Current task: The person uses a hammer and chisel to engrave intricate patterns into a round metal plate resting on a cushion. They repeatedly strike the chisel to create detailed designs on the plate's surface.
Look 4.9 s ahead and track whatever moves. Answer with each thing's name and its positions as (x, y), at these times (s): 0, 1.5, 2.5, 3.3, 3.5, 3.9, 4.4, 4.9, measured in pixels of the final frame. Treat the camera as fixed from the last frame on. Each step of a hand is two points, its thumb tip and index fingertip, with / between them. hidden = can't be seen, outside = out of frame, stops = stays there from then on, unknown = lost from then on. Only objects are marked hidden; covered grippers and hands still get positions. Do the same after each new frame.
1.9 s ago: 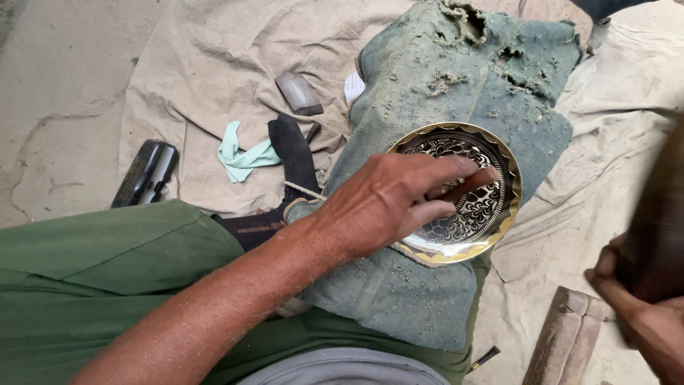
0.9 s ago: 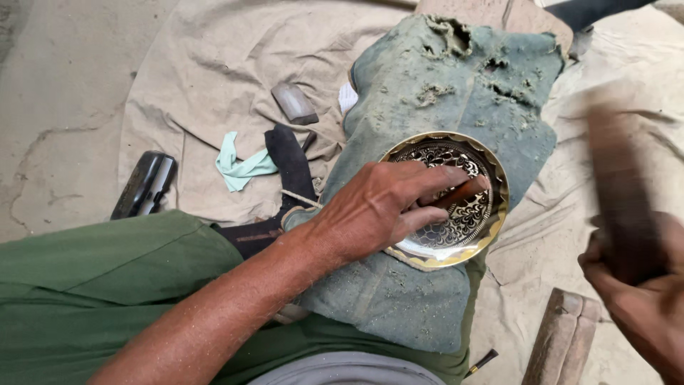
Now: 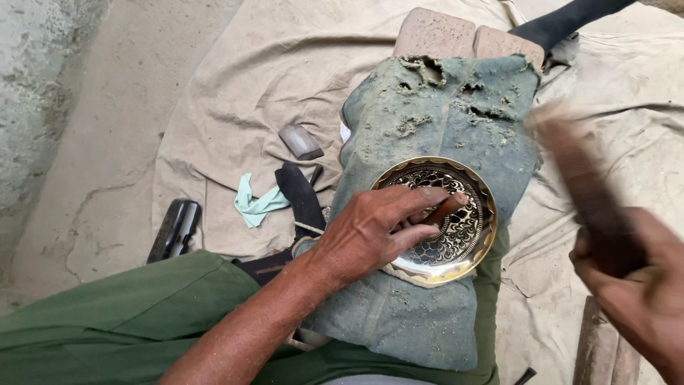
dark wooden mallet stick: (590, 198) (602, 217) (613, 197) (609, 171) (568, 218) (592, 193) (603, 189) (669, 188)
right hand: (577, 259)/(582, 233) (597, 275)/(605, 252) (608, 251)/(611, 230) (617, 253)/(623, 231) (615, 267)/(606, 232) (611, 266)/(611, 228) (615, 259)/(617, 227) (611, 248)/(631, 214)

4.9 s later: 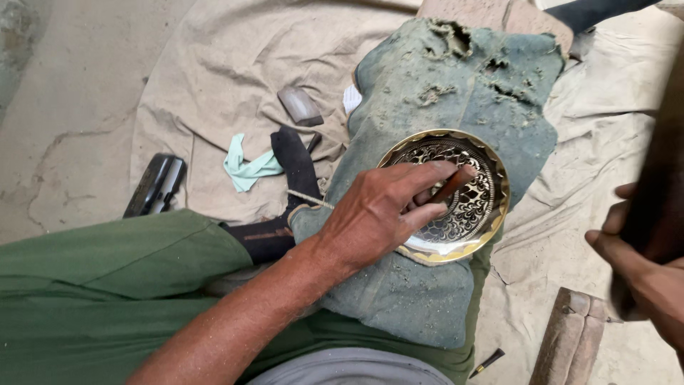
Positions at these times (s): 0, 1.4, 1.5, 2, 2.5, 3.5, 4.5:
dark wooden mallet stick: (657, 192) (600, 197) (581, 193) (628, 179) (616, 172) (557, 195) (548, 177)
small brown-handled chisel: (451, 185) (452, 186) (452, 187) (451, 188) (435, 181) (435, 185) (427, 249)
left hand: (443, 217)/(452, 166) (441, 213)/(454, 166) (441, 214)/(453, 167) (442, 214)/(454, 168) (435, 212)/(439, 165) (432, 209)/(438, 168) (402, 262)/(420, 234)
right hand: (593, 244)/(617, 214) (592, 267)/(598, 234) (596, 263)/(606, 232) (603, 260)/(612, 248) (598, 256)/(608, 235) (597, 243)/(607, 202) (477, 227)/(519, 205)

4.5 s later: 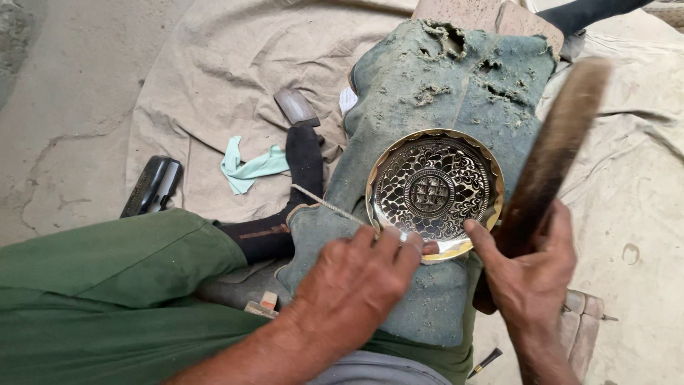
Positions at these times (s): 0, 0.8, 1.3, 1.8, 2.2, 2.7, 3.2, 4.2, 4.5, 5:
dark wooden mallet stick: (542, 176) (533, 269) (610, 183) (556, 171) (546, 186) (562, 162) (606, 159) (573, 210) (623, 174) (596, 142)
small brown-handled chisel: (424, 248) (424, 214) (424, 190) (431, 192) (433, 191) (438, 192) (445, 193) (449, 196) (447, 187) (433, 187)
left hand: (400, 261)/(417, 233) (422, 242)/(432, 199) (432, 219)/(425, 177) (431, 221)/(426, 174) (434, 222)/(428, 174) (437, 224)/(432, 173) (440, 225)/(442, 175) (444, 226)/(451, 176) (443, 219)/(451, 169) (434, 213)/(430, 170)
right hand: (473, 226)/(514, 204) (501, 270)/(519, 249) (579, 258)/(596, 229) (599, 222)/(600, 184) (603, 232)/(593, 193) (585, 236)/(586, 191) (598, 250)/(603, 226) (596, 267)/(606, 238) (596, 272)/(603, 249) (584, 235)/(598, 215)

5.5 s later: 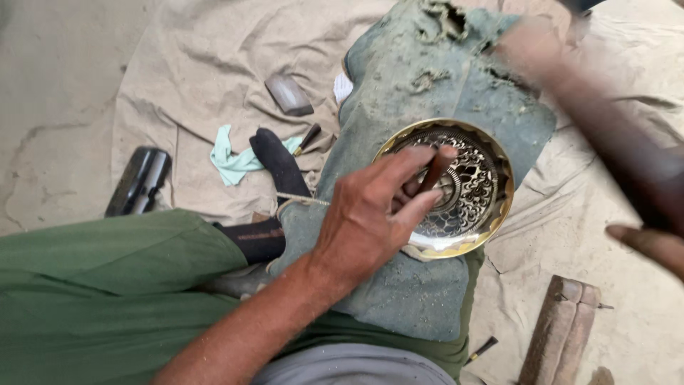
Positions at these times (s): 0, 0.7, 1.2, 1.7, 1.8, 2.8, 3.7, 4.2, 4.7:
dark wooden mallet stick: (604, 128) (565, 196) (573, 194) (676, 313) (644, 213) (578, 194) (657, 249) (596, 181) (593, 172)
small brown-handled chisel: (435, 171) (460, 190) (450, 183) (468, 191) (475, 200) (451, 192) (454, 188) (437, 170) (449, 179)
left hand: (439, 203)/(437, 154) (448, 213)/(460, 173) (446, 209)/(453, 160) (455, 219)/(476, 179) (457, 224)/(479, 191) (441, 220)/(452, 173) (441, 219)/(462, 172) (436, 202)/(441, 153) (441, 209)/(445, 159)
right hand: (593, 227)/(615, 217) (585, 234)/(607, 211) (604, 235)/(623, 225) (633, 240)/(646, 256) (627, 250)/(642, 251) (605, 237)/(625, 206) (597, 256)/(629, 224) (613, 247)/(628, 221) (627, 238)/(637, 208)

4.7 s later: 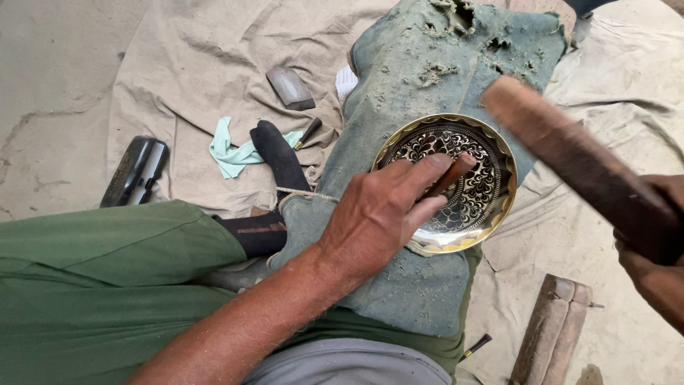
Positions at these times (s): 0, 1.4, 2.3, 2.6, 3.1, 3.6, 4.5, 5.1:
dark wooden mallet stick: (588, 173) (570, 209) (567, 214) (607, 199) (656, 224) (639, 276) (644, 243) (625, 176)
small brown-handled chisel: (450, 176) (457, 182) (464, 184) (466, 185) (470, 187) (471, 185) (460, 176) (459, 177)
left hand: (441, 206)/(446, 156) (446, 211)/(464, 161) (451, 212)/(473, 167) (452, 213)/(475, 168) (452, 214)/(479, 173) (458, 215)/(493, 171) (448, 205)/(475, 152) (445, 207)/(470, 158)
right hand: (619, 238)/(630, 209) (602, 268)/(603, 236) (591, 268)/(598, 236) (588, 256)/(600, 234) (595, 281)/(603, 257) (583, 270)/(609, 253) (599, 251)/(608, 239) (582, 258)/(600, 231)

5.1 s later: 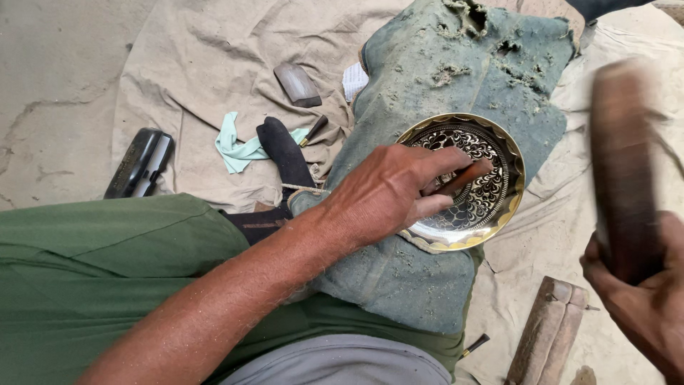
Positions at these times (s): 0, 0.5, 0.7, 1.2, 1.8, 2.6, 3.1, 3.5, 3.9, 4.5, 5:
dark wooden mallet stick: (625, 182) (565, 221) (596, 207) (636, 282) (617, 228) (561, 235) (600, 239) (563, 239) (651, 288) (453, 325) (453, 325)
small brown-handled chisel: (464, 178) (466, 182) (468, 182) (470, 182) (474, 186) (475, 191) (477, 192) (475, 194) (483, 193) hidden hidden
round engraved brass plate: (457, 182) (457, 182) (457, 182) (457, 182) (457, 182) (457, 182) (457, 182) (457, 182) (457, 182) (457, 182) (473, 191)
left hand: (449, 208)/(475, 159) (451, 211)/(476, 166) (451, 211)/(483, 166) (455, 209)/(493, 166) (455, 211)/(486, 171) (458, 213)/(497, 179) (458, 215)/(503, 184) (458, 214)/(500, 188) (459, 212)/(498, 185) (368, 199)/(377, 188) (380, 215)/(376, 208)
right hand: (580, 262)/(599, 235) (580, 278)/(592, 247) (573, 276)/(590, 259) (591, 260)/(618, 253) (575, 286)/(593, 269) (561, 291)/(586, 274) (582, 276)/(591, 270) (559, 294)/(584, 278) (558, 293)/(585, 277) (481, 282)/(496, 263) (503, 188)/(530, 156)

